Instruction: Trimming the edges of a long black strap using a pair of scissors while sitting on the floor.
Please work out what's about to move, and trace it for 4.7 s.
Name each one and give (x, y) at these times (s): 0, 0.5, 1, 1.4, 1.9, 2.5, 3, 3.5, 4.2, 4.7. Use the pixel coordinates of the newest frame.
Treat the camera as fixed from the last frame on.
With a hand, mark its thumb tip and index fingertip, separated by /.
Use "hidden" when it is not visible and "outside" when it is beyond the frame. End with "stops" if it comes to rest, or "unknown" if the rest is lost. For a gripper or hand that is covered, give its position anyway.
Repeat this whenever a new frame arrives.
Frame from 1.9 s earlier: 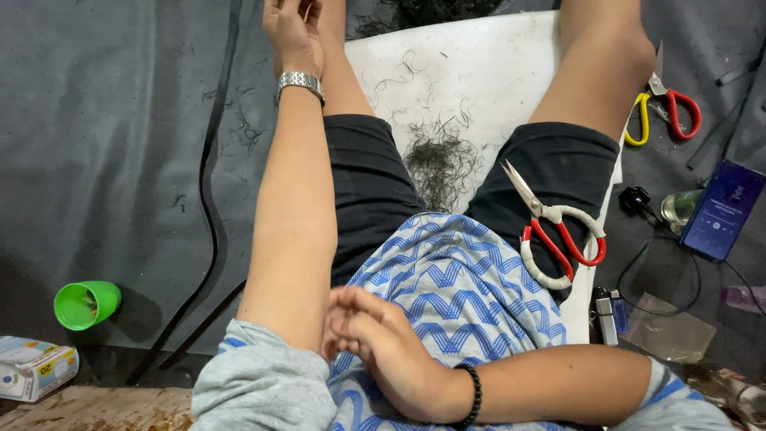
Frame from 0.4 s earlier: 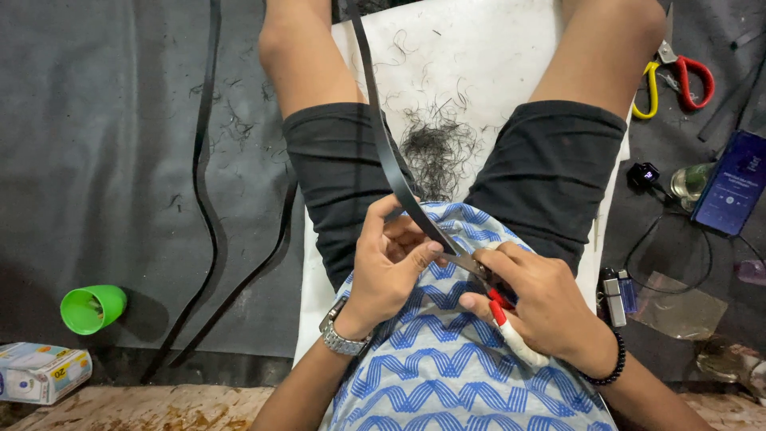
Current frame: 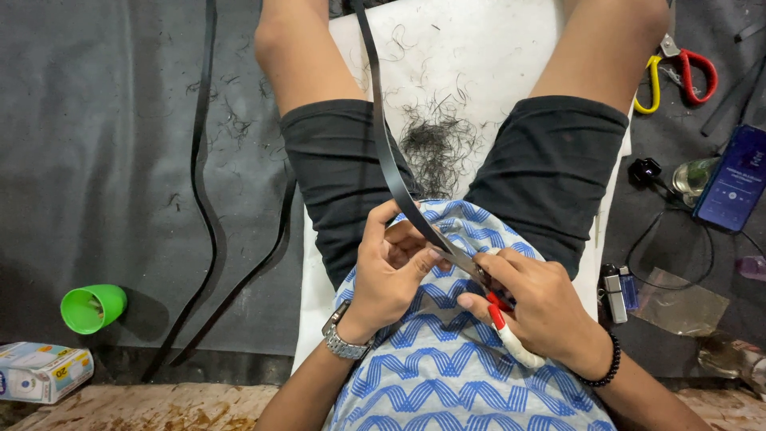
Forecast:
red scissors with white-wrapped handles: (487, 285) (487, 288) (485, 290) (487, 292) (495, 274) (513, 286) (491, 292) (489, 294) (504, 283) (514, 279)
long black strap: (382, 144) (384, 148) (394, 150) (397, 152) (403, 154) (370, 154) (385, 161) (386, 168) (402, 183) (381, 192)
left hand: (439, 256)/(416, 204) (438, 264)/(413, 211) (449, 272)/(425, 215) (448, 270)/(426, 216) (452, 266)/(432, 216) (399, 224)/(397, 204) (428, 252)/(421, 231) (431, 258)/(425, 236) (441, 259)/(434, 246) (403, 227)/(403, 220)
right hand: (462, 300)/(476, 267) (467, 294)/(480, 270) (464, 299)/(473, 271) (469, 289)/(477, 268) (468, 276)/(469, 262) (489, 287)/(488, 269) (471, 302)/(476, 272) (470, 301)/(478, 270) (476, 284)/(476, 276) (490, 274)/(495, 256)

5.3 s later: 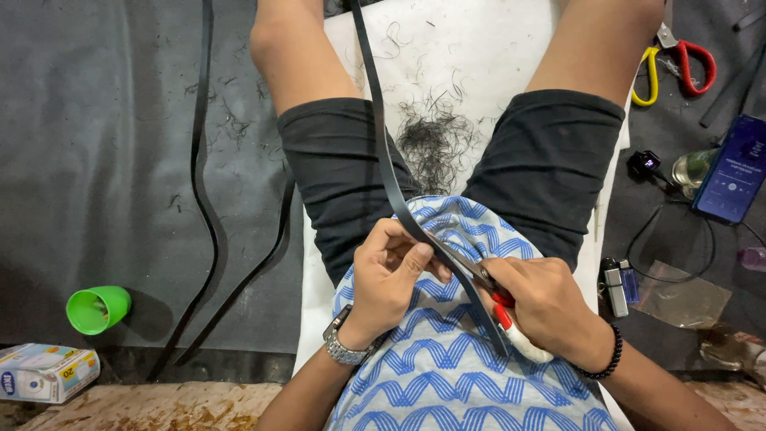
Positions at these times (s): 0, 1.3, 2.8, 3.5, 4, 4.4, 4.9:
red scissors with white-wrapped handles: (492, 291) (508, 284) (517, 268) (505, 289) stops
long black strap: (393, 192) (386, 198) (416, 196) (397, 203) (402, 208) (409, 208) (414, 211)
left hand: (430, 251)/(424, 241) (411, 232)/(411, 229) (415, 218)/(419, 214) (427, 235)/(425, 237) (431, 241)/(430, 246) (441, 250)/(439, 252) (439, 251)/(436, 251)
right hand: (482, 286)/(484, 275) (487, 287)/(494, 264) (494, 273)/(493, 260) (493, 298)/(493, 271) (494, 289)/(493, 279) (487, 289)/(488, 276) (476, 287)/(480, 282)

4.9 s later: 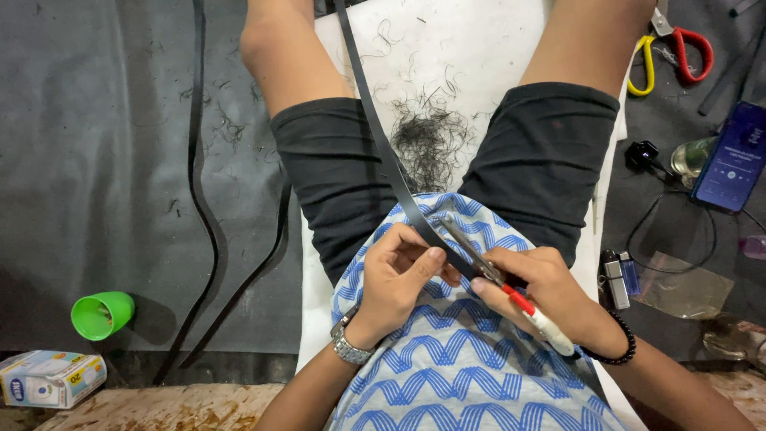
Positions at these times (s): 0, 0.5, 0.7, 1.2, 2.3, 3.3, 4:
red scissors with white-wrapped handles: (500, 283) (502, 283) (493, 282) (506, 268) (498, 279) (499, 277) (495, 288)
long black strap: (410, 208) (396, 205) (405, 208) (412, 209) (408, 206) (422, 209) (386, 210)
left hand: (435, 248)/(433, 249) (418, 230)/(416, 228) (433, 240)/(430, 238) (439, 248)/(436, 247) (429, 233)/(428, 237) (441, 245)/(439, 247) (420, 235)/(420, 236)
right hand: (473, 284)/(477, 279) (487, 283)/(493, 263) (480, 282)/(484, 266) (480, 271)/(477, 266) (482, 280)/(483, 264) (473, 274)/(474, 268) (479, 289)/(480, 266)

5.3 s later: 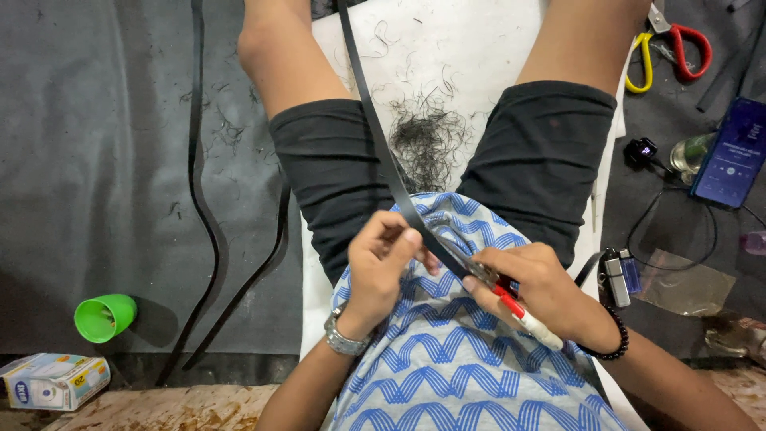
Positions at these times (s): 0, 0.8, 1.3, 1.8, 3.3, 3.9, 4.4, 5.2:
red scissors with white-wrapped handles: (493, 285) (488, 284) (488, 283) (498, 262) (499, 260) (499, 275) (489, 277) (494, 282)
left hand: (417, 234)/(419, 236) (420, 238)/(426, 236) (423, 242)/(427, 239) (438, 245)/(438, 244) (443, 248)/(436, 243) (414, 226)/(415, 228) (422, 233)/(424, 235) (400, 212)/(410, 211)
right hand: (470, 280)/(470, 272) (478, 286)/(478, 271) (480, 280)/(483, 269) (471, 263)/(471, 258) (477, 263)/(473, 260) (484, 276)/(490, 252) (483, 275)/(480, 261) (471, 284)/(474, 275)

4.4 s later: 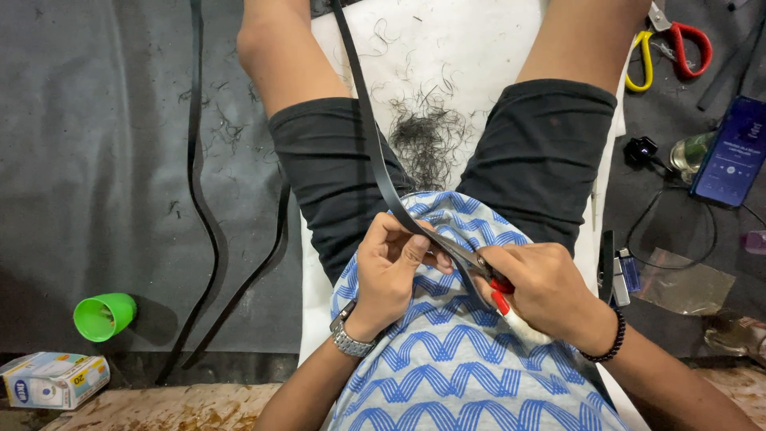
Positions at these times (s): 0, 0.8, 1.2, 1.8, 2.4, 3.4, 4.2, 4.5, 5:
red scissors with white-wrapped handles: (490, 277) (496, 282) (510, 268) (492, 276) (497, 274) (489, 275) (504, 260) (489, 274) (486, 277)
long black strap: (405, 218) (415, 222) (410, 218) (412, 224) (420, 229) (431, 234) (449, 252) (448, 256) (444, 245)
left hand: (423, 232)/(425, 234) (401, 212)/(411, 211) (392, 206)/(398, 205) (414, 227)/(416, 231) (425, 239)/(427, 239) (405, 218)/(407, 217) (436, 244)/(436, 244) (405, 220)/(415, 219) (412, 222)/(410, 221)
right hand: (484, 275)/(481, 260) (472, 283)/(475, 275) (492, 269)/(496, 251) (492, 265)/(481, 261) (486, 268)/(484, 259) (473, 281)/(475, 251) (479, 264)/(474, 257) (465, 271)/(467, 267) (468, 282)/(470, 257)

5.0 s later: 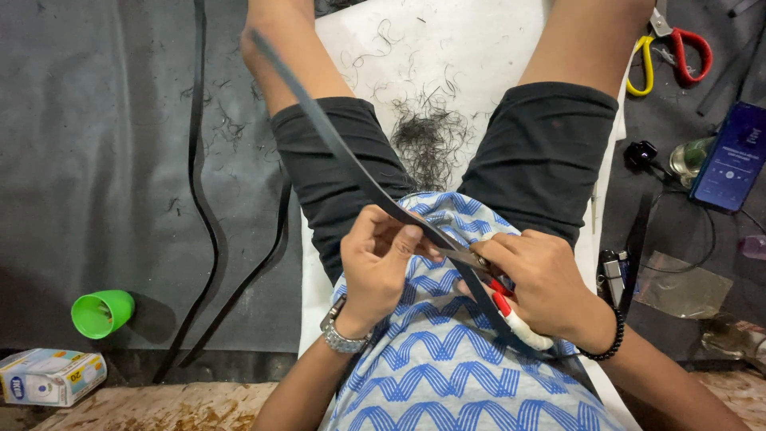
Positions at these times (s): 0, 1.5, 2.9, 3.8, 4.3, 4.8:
red scissors with white-wrapped handles: (490, 277) (490, 276) (516, 266) (492, 274) (495, 268) (491, 273)
long black strap: (448, 244) (456, 260) (457, 263) (462, 265) stops
left hand: (416, 221)/(414, 220) (423, 235)/(422, 235) (399, 217)/(400, 215) (431, 237)/(430, 239) (442, 243)/(441, 243) (424, 229)/(424, 226)
right hand: (471, 281)/(473, 257) (485, 273)/(481, 258) (491, 260)/(495, 249) (485, 267)/(483, 258) (487, 268)/(485, 252) (468, 274)/(467, 264)

